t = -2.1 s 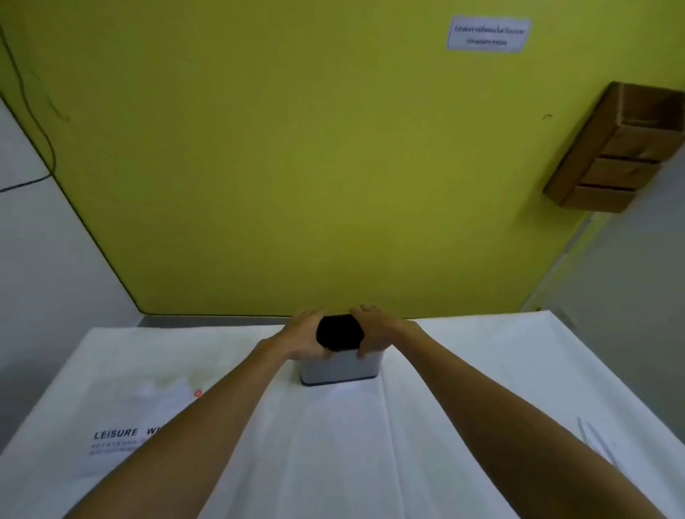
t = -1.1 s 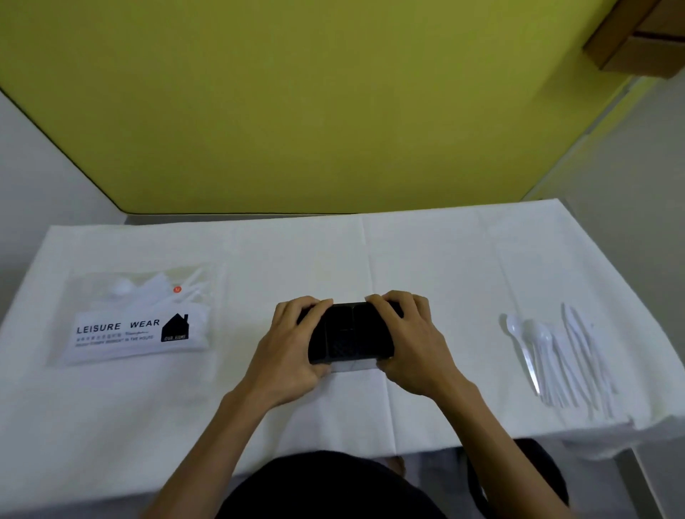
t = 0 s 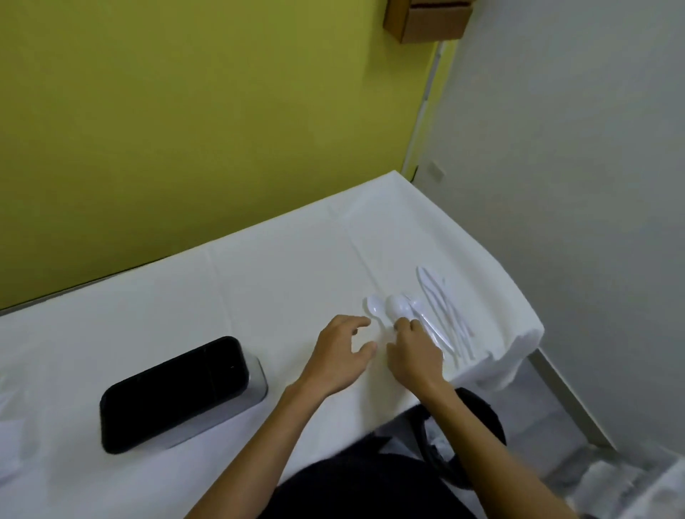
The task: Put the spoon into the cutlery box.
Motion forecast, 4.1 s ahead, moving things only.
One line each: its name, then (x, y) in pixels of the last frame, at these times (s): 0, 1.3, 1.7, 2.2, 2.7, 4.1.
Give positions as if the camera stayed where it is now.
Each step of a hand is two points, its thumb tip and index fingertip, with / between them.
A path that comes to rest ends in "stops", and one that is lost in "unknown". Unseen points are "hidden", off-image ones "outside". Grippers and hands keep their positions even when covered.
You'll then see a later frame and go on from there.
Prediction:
bunch of white plastic spoons: (393, 319) (390, 343) (378, 346) (380, 344) (379, 348) (367, 343)
left hand: (375, 342)/(369, 319) (382, 306)/(378, 311) (366, 308)/(371, 307) (373, 306)/(376, 306) (392, 308)/(375, 307) (378, 299)/(376, 306)
right hand: (395, 338)/(400, 326) (392, 336)/(402, 344) (420, 343)/(424, 343) (408, 326)/(415, 329) (407, 351)/(418, 363) (414, 328)/(418, 339)

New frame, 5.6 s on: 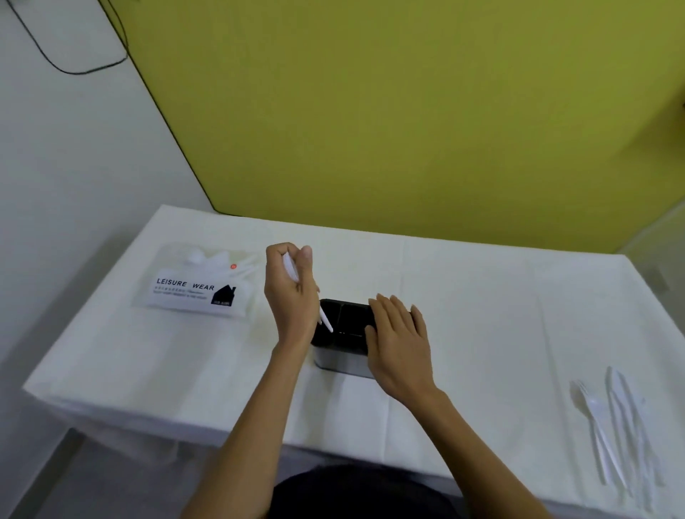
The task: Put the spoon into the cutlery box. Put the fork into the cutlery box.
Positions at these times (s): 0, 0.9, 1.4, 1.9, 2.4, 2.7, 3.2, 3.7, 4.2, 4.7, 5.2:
bunch of white plastic spoons: (304, 289) (322, 310) stops
bunch of white plastic forks: (599, 430) (599, 430) (595, 415) (582, 402) (521, 387) (512, 393) (520, 363) (371, 284) (355, 310) (355, 319) (355, 319)
left hand: (302, 246)/(299, 258) (429, 313)/(440, 304) (531, 391)/(546, 391) (576, 382)/(562, 386) (531, 361)/(528, 360) (530, 363)/(520, 361) (527, 315)/(533, 337) (388, 222)/(369, 260) (379, 285)/(376, 286) (461, 298)/(469, 286) (550, 389)/(559, 388)
right hand: (373, 327)/(374, 307) (442, 337)/(444, 317) (601, 444)/(608, 437) (591, 419)/(586, 422) (578, 406)/(594, 417) (590, 414)/(591, 430) (559, 376)/(558, 396) (421, 325)/(415, 305) (384, 333)/(386, 306) (468, 347)/(473, 325) (637, 455)/(649, 453)

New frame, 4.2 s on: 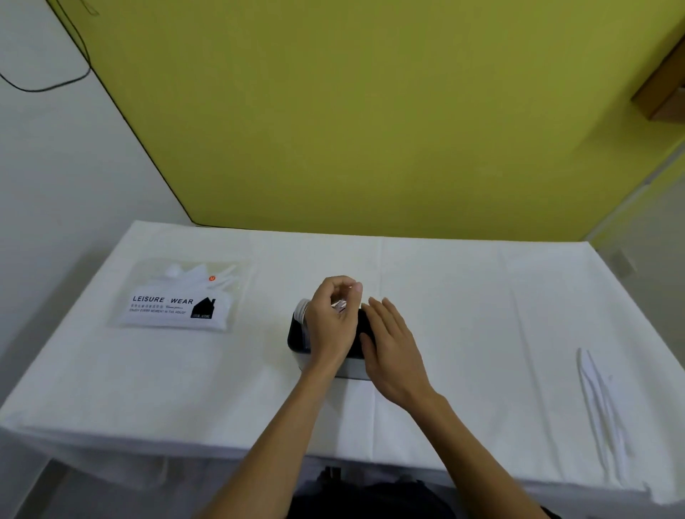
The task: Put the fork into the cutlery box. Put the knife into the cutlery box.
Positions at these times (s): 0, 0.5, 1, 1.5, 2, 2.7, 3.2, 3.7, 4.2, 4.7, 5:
bunch of white plastic knives: (605, 412) (605, 412) (604, 404) (551, 390) (537, 375) (527, 371) (504, 373) (516, 369) (516, 328) (431, 290) (359, 294)
left hand: (357, 287)/(354, 288) (435, 294)/(442, 282) (526, 375)/(534, 373) (544, 362)/(532, 366) (517, 350)/(511, 359) (531, 352)/(524, 370) (526, 350)/(526, 348) (544, 341)/(536, 350) (529, 287)/(531, 312) (449, 245)/(451, 275) (373, 248)/(373, 279)
right hand: (366, 334)/(366, 307) (446, 340)/(450, 319) (608, 431)/(619, 428) (560, 398)/(564, 416) (551, 382)/(559, 377) (544, 398)/(558, 412) (622, 417)/(643, 425) (544, 378)/(550, 398) (576, 350)/(538, 349) (484, 306)/(462, 305) (395, 325)/(382, 310)

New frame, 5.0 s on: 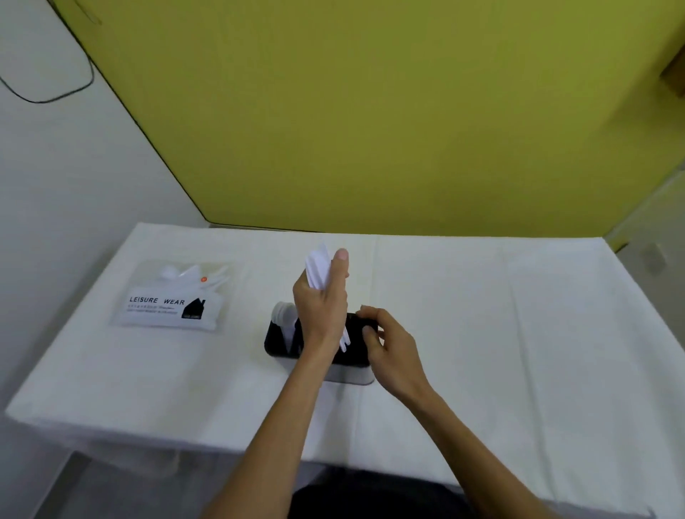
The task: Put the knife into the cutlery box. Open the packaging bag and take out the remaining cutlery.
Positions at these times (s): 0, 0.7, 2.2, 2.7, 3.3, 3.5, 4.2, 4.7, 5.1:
bunch of white plastic knives: (329, 297) (300, 293) (335, 315) stops
clear printed packaging bag: (173, 296) (173, 296) (173, 296) (177, 300) (214, 236) (268, 201) (481, 271) (485, 340) (482, 346)
left hand: (339, 250)/(342, 282) (300, 247)/(310, 279) (202, 270)/(206, 266) (159, 316)/(169, 326) (175, 239)/(217, 247) (234, 214)/(271, 223) (442, 262)/(443, 272) (445, 325)/(429, 291) (617, 414)/(624, 416)
right hand: (371, 329)/(358, 313) (370, 331)/(356, 317) (238, 241)/(235, 245) (191, 292)/(210, 293) (213, 197)/(196, 230) (263, 211)/(252, 211) (533, 320)/(559, 312) (572, 392)/(595, 396) (605, 432)/(634, 439)

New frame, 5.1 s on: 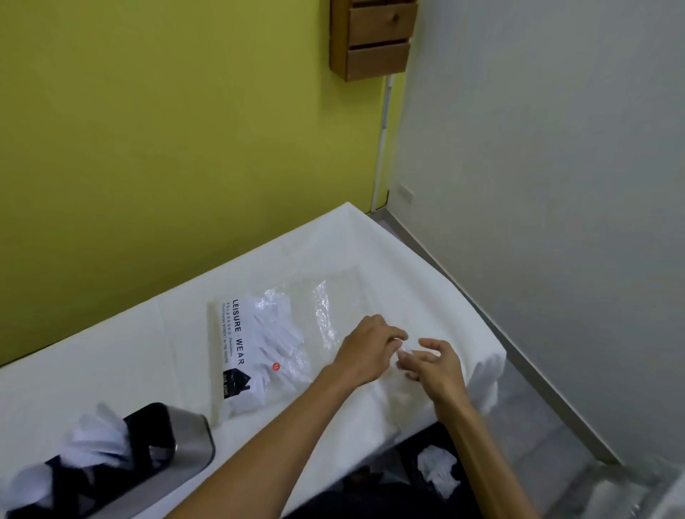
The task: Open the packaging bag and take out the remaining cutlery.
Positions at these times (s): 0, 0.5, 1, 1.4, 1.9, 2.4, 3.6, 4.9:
clear printed packaging bag: (300, 345) (325, 339) (315, 338) (313, 340) (316, 338) (311, 340) (321, 329) (326, 327)
bundle of mixed white cutlery: hidden hidden hidden hidden hidden hidden (267, 323) (307, 308)
left hand: (398, 337)/(405, 334) (384, 295)/(384, 297) (377, 267)/(356, 265) (378, 303)/(361, 311) (369, 299)/(360, 311) (320, 293)/(317, 305) (256, 287)/(268, 305) (287, 318)/(269, 310)
right hand: (400, 356)/(418, 345) (402, 358)/(427, 355) (399, 366)/(409, 355) (393, 370)/(402, 366) (403, 343)/(410, 338) (329, 334)/(324, 340) (289, 338)/(285, 335) (310, 331)/(306, 332)

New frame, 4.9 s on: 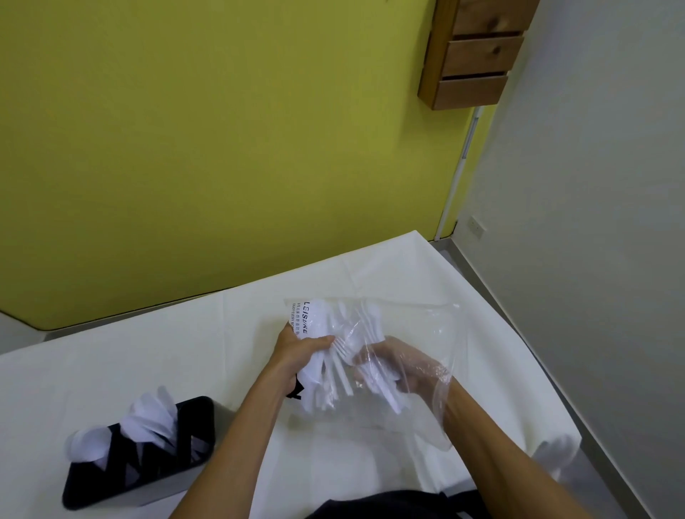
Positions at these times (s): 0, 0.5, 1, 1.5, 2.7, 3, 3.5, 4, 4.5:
clear printed packaging bag: (375, 362) (311, 346) (318, 337) (371, 345) (378, 364) (388, 374) (395, 369) (358, 360) (307, 340)
bundle of mixed white cutlery: (371, 355) (439, 345) (453, 346) stops
bundle of mixed white cutlery: (319, 375) (267, 366) (271, 358) (320, 361) (350, 365) (345, 360) (346, 358) (361, 356) (420, 356)
left hand: (336, 341)/(320, 329) (266, 333)/(242, 318) (271, 326)/(252, 312) (311, 321)/(310, 316) (295, 318)/(290, 343) (310, 324)/(318, 323) (320, 310)/(333, 309) (270, 318)/(279, 318) (226, 301)/(228, 308)
right hand: (358, 360)/(353, 361) (429, 359)/(430, 354) (452, 339)/(470, 340) (384, 330)/(366, 331) (332, 356)/(328, 357) (322, 364)/(317, 357) (315, 357)/(315, 358) (338, 332)/(339, 344) (397, 359)/(401, 363)

